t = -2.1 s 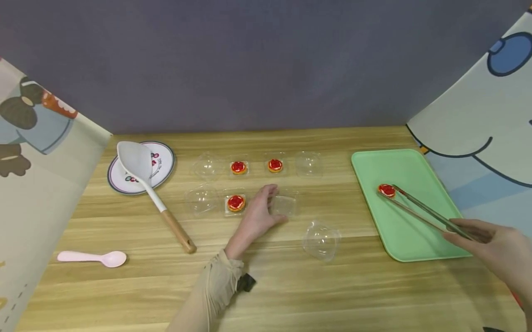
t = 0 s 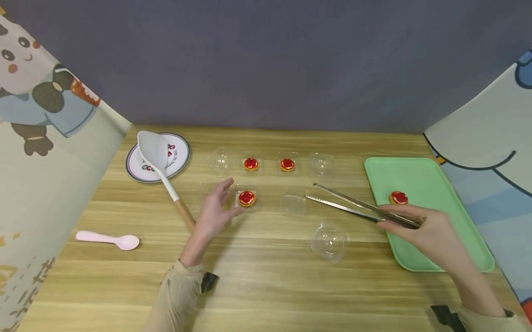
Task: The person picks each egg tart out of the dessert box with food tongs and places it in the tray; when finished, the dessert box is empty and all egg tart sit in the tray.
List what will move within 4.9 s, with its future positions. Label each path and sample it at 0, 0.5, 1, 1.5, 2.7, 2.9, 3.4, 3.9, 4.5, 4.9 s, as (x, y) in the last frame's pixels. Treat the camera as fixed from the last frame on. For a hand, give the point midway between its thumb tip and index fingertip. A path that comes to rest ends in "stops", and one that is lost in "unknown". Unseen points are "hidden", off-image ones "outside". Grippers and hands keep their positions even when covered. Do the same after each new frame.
metal food tongs: (360, 207) (338, 203) (304, 198) (295, 195) (288, 196) (287, 196) (288, 196) (288, 196) (292, 198) (298, 200)
right hand: (385, 218) (361, 212) (324, 203) (310, 198) (302, 201) (301, 202) (303, 201) (304, 201) (308, 204) (313, 204)

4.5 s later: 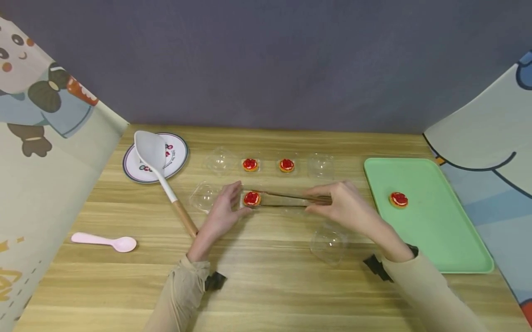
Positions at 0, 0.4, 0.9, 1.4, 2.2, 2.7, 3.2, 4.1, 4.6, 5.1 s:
metal food tongs: (291, 199) (297, 201) (303, 201) (318, 202) (349, 203) (374, 207) (394, 211) (425, 214) (452, 221) (467, 231)
red-topped egg tart: (252, 199) (255, 199) (259, 196) (272, 193) (303, 185) (328, 186) (349, 183) (381, 180) (412, 184) (431, 198)
right hand: (307, 205) (313, 205) (320, 206) (336, 210) (368, 213) (394, 219) (415, 223) (444, 226) (482, 229) (500, 245)

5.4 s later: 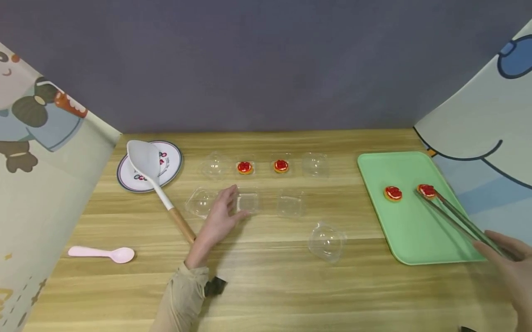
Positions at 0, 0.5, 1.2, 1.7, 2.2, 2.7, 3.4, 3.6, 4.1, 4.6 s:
metal food tongs: (463, 222) (468, 223) (449, 205) (368, 183) (314, 174) (291, 170) (278, 168) stops
left hand: (243, 199) (243, 200) (232, 180) (231, 167) (237, 168) (237, 166) (240, 168) stops
right hand: (493, 235) (498, 233) (474, 209) (392, 191) (332, 178) (304, 173) (292, 170) stops

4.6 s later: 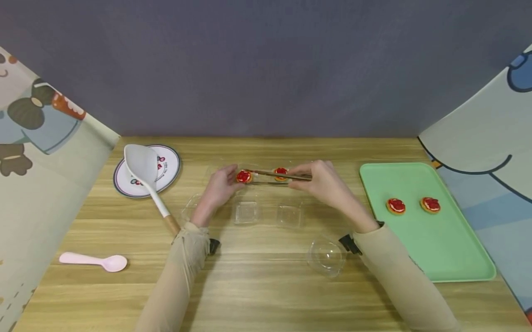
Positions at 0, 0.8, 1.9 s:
metal food tongs: (279, 177) (294, 177) (351, 205)
red-topped egg tart: (244, 176) (254, 171) (304, 182)
right hand: (290, 180) (310, 182) (369, 216)

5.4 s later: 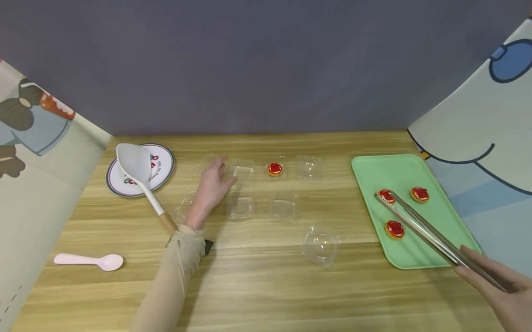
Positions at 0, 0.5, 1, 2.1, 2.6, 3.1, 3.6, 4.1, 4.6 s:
metal food tongs: (433, 239) (383, 208) (333, 177) (315, 172) (315, 171) (312, 172) (311, 173) (316, 173) (332, 177)
red-topped egg tart: (274, 170) (274, 170) (274, 170) (274, 170) (276, 169) (277, 170) (275, 172) (279, 169) (290, 167)
left hand: (232, 166) (248, 162) (269, 167) (274, 166) stops
right hand: (471, 253) (406, 219) (352, 184) (331, 175) (330, 176) (327, 176) (326, 177) (331, 176) (350, 183)

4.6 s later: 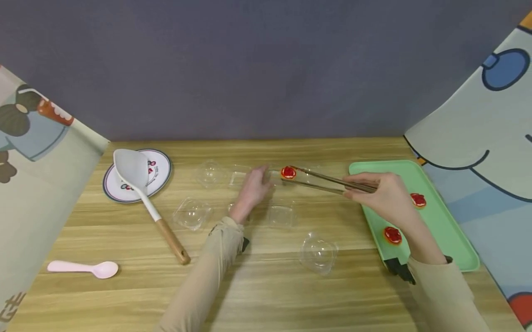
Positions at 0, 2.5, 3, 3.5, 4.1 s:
metal food tongs: (329, 182) hidden hidden hidden (378, 244)
red-topped egg tart: (288, 172) hidden (429, 234) stops

